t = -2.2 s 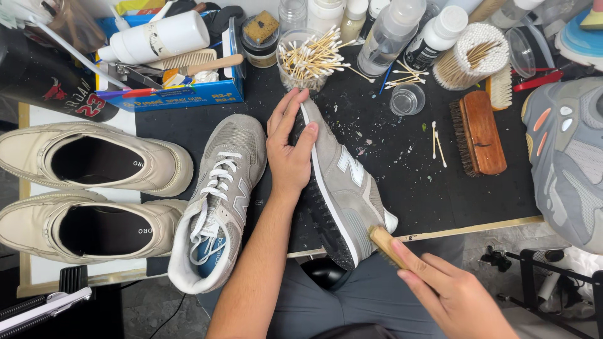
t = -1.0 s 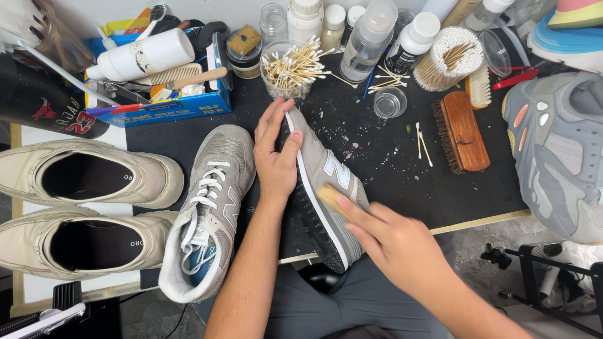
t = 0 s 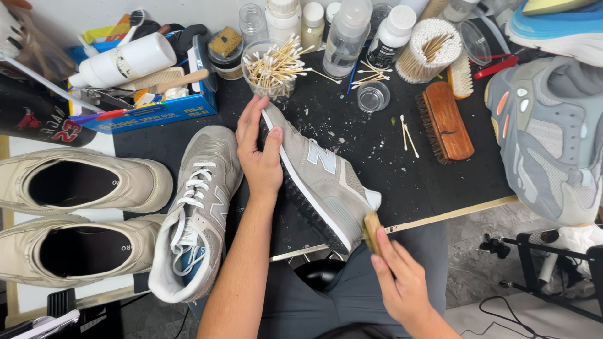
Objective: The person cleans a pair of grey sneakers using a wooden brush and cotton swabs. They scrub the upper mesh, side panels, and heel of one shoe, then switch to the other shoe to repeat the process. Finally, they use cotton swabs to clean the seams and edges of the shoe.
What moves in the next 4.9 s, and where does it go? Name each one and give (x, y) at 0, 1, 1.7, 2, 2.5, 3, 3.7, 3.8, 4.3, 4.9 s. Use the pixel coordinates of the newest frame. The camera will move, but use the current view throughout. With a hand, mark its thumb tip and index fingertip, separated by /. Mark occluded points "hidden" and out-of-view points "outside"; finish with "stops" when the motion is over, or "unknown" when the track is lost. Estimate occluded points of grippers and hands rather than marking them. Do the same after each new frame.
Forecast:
grey New Balance sneaker: (316, 174) (317, 172) (318, 173) (318, 175) (314, 174) (281, 181) (332, 152) (330, 144) (327, 139) (323, 162)
long wooden-handled brush: (379, 247) (342, 197) (340, 196) (348, 195) (390, 217) (349, 172) (371, 134) (372, 135) (368, 131) (372, 143)
left hand: (279, 130)/(265, 100) (282, 126)/(271, 101) (283, 128)/(269, 100) (282, 129)/(268, 101) (272, 128)/(246, 96) (237, 145)/(267, 90) (339, 175)/(358, 132) (341, 179)/(358, 139) (339, 209)/(341, 180) (323, 221)/(315, 199)
right hand: (375, 257)/(379, 226) (348, 219)/(326, 182) (351, 217)/(328, 179) (352, 216)/(332, 177) (393, 231)/(385, 188) (341, 170)/(327, 164) (349, 140)/(360, 139) (350, 138)/(363, 137) (351, 132)/(359, 129) (350, 146)/(361, 144)

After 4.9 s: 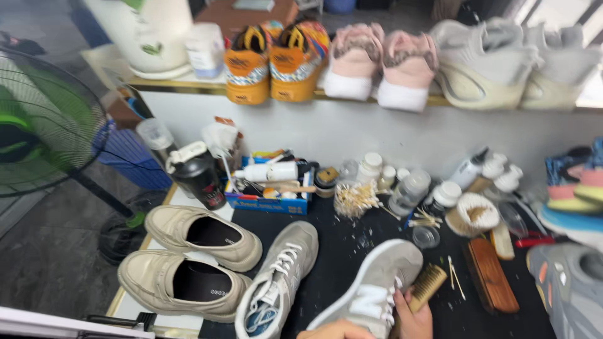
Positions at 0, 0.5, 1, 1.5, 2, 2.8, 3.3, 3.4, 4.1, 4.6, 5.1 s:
grey New Balance sneaker: (372, 297) (370, 293) (365, 287) (356, 276) (354, 281) (361, 287) (366, 302) (365, 300) (377, 284) (372, 279) (368, 282)
long wooden-handled brush: (417, 298) (407, 318) (420, 294) (408, 281) (393, 287) (419, 260) (418, 279) (413, 290) (441, 295) (433, 311) (450, 324)
left hand: outside/(364, 324) (383, 325)/(370, 276) (375, 300)/(365, 269) (371, 299)/(360, 271) (374, 305)/(360, 277) (381, 318)/(365, 286) outside/(378, 307) outside/(378, 308) (372, 295)/(366, 274) outside/(373, 324) (350, 291)/(351, 309)
right hand: (396, 293)/(406, 295) (391, 303)/(400, 310) (410, 295)/(419, 288) (399, 290)/(405, 264) (389, 297)/(384, 264) (413, 269)/(419, 243) (413, 293)/(419, 263) (411, 300)/(415, 269) (436, 303)/(448, 279) (424, 317)/(431, 294) (424, 322)/(435, 296)

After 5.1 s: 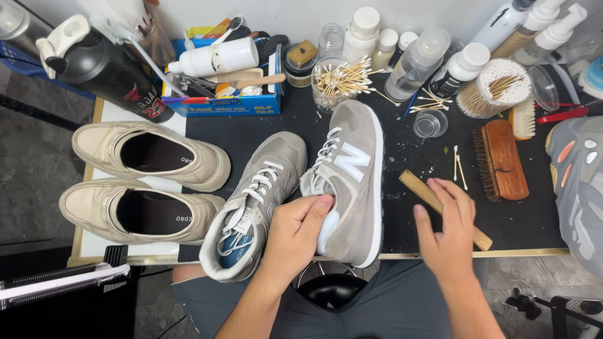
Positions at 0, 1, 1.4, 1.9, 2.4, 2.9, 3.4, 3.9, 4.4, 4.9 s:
grey New Balance sneaker: (349, 184) (367, 175) (343, 177) stops
grey New Balance sneaker: (254, 203) (234, 204) (245, 195) (260, 186) (263, 176) (265, 173) (260, 172) (260, 172) (253, 174) (249, 181)
long wooden-handled brush: (445, 210) (432, 208) stops
left hand: (327, 199)/(331, 214) (257, 258)/(244, 240) (244, 215)/(252, 208) (296, 249)/(270, 204) (298, 222)/(278, 204) (307, 235)/(279, 207) (297, 241)/(282, 225) (292, 242)/(275, 235) (286, 245)/(276, 219) (281, 228)/(279, 221)
right hand: (415, 210)/(429, 182) (388, 249)/(417, 208) (347, 282)/(388, 273) (301, 240)/(308, 213) (310, 235)/(309, 206) (309, 231)/(306, 205) (310, 237)/(298, 210) (312, 238)/(301, 211) (304, 244)/(293, 220) (303, 252)/(290, 237)

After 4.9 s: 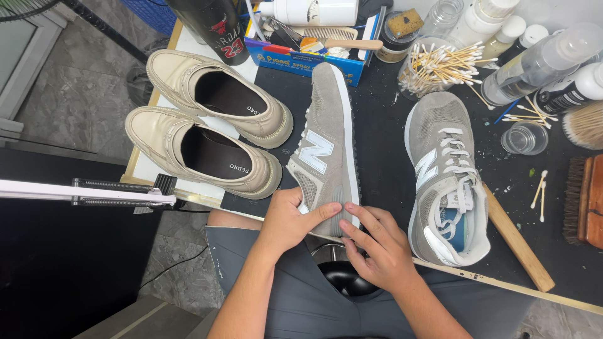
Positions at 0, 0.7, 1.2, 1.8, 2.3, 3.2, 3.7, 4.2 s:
grey New Balance sneaker: (446, 177) (446, 177) (446, 177) (446, 177) (446, 177) (423, 164) (383, 120) (383, 120)
grey New Balance sneaker: (324, 151) (331, 173) (345, 172) (366, 206) (345, 220) (300, 223) (351, 208) (358, 203)
left hand: (336, 208)/(331, 200) (337, 223)/(315, 233) (359, 252)/(357, 221) (297, 221)/(321, 179) (306, 257)/(308, 204) (278, 252)/(278, 225) (320, 226)/(334, 205) (384, 302)/(386, 265)
right hand: (348, 239)/(343, 220) (329, 266)/(352, 186) (333, 252)/(366, 208) (441, 291)/(416, 219) (425, 284)/(431, 225) (445, 223)/(493, 202) (456, 170)/(476, 146) (407, 225)/(428, 153)

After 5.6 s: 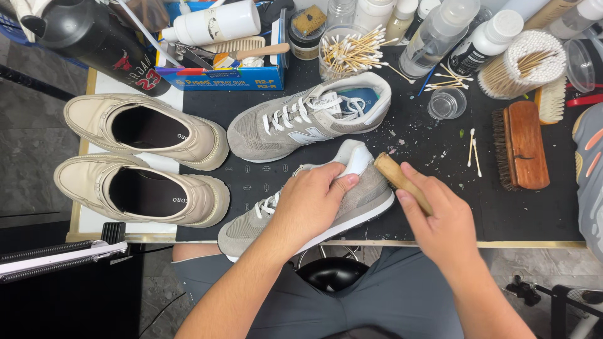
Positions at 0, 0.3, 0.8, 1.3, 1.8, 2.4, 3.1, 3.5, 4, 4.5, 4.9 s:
long wooden-handled brush: (413, 188) (403, 198) (396, 186) (396, 183) (419, 166) (419, 165) (385, 194) (422, 162) (391, 183) (397, 177) (381, 197)
left hand: (357, 179)/(344, 182) (349, 173)/(348, 175) (350, 178)/(349, 182) (349, 176)/(348, 183) (347, 176)/(347, 180) (349, 176)/(348, 182) (351, 173)/(350, 176) stops
right hand: (400, 192)/(405, 164) (388, 206)/(391, 190) (383, 204)/(360, 198) (372, 194)/(372, 184) (387, 189)/(369, 183) (388, 186)/(372, 180) (371, 214)/(350, 212) (381, 191)/(371, 186) (371, 201)/(354, 199) (372, 192)/(363, 186) (364, 213)/(346, 208)

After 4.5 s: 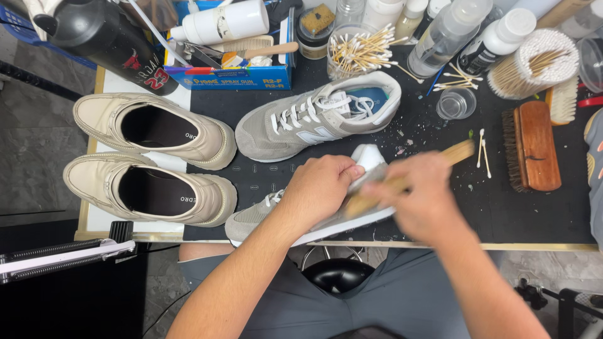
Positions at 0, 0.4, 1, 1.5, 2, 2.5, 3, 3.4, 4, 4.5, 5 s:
grey New Balance sneaker: (313, 202) (312, 203) (321, 207) (317, 205) (317, 205) (317, 203) (316, 207) (327, 215) (332, 219) (339, 210) (336, 218)
long wooden-handled brush: (410, 179) (393, 199) (453, 195) stops
left hand: (362, 171)/(360, 176) (362, 171)/(359, 176) (373, 217)/(365, 172) (366, 174)/(364, 175) (367, 173)/(363, 177) (353, 160)/(353, 167) (353, 167)/(358, 166) (305, 237)/(263, 204) (307, 255)/(270, 215) (299, 231)/(291, 211) (296, 227)/(274, 208)
right hand: (383, 194)/(374, 187) (375, 214)/(357, 209) (428, 190)/(433, 166) (374, 215)/(380, 179) (357, 232)/(360, 201) (342, 239)/(347, 207) (365, 219)/(386, 174) (367, 220)/(396, 167) (376, 223)/(404, 174) (381, 219)/(409, 172) (408, 223)/(418, 175)

